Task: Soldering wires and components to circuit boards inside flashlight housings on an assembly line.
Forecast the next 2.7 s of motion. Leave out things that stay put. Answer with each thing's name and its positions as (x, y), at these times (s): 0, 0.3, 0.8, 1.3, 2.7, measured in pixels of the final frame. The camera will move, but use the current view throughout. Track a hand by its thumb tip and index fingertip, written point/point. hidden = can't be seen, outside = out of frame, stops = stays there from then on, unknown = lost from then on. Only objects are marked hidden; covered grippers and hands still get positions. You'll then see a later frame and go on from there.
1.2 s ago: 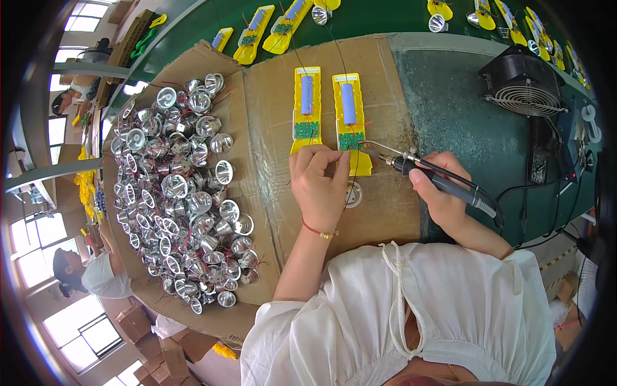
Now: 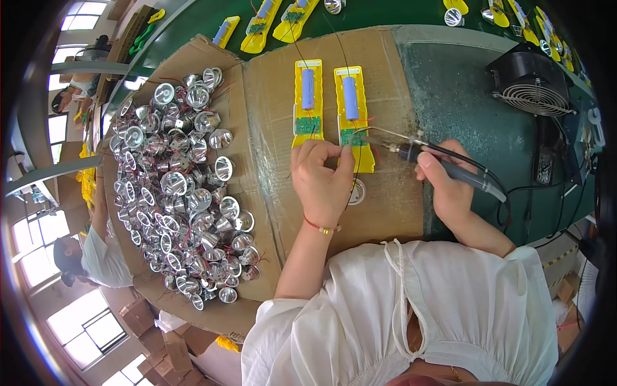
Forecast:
soldering iron with solder feed tube: (448, 168) (465, 173) (487, 178) (491, 169) (456, 186)
yellow flashlight housing with battery, circuit board and wired reflector: (354, 120) (354, 120) (400, 27) outside outside
yellow flashlight housing with battery and circuit board: (308, 106) (308, 106) (308, 106) (311, 117) (345, 130)
left hand: (344, 148)/(339, 154) (342, 147)/(338, 151) (381, 32)/(374, 34) (325, 131)/(298, 90) (314, 166)/(313, 162)
right hand: (420, 154)/(426, 155) (447, 162)/(451, 159) (469, 161)/(472, 163) (473, 151)/(474, 151) (430, 177)/(437, 171)

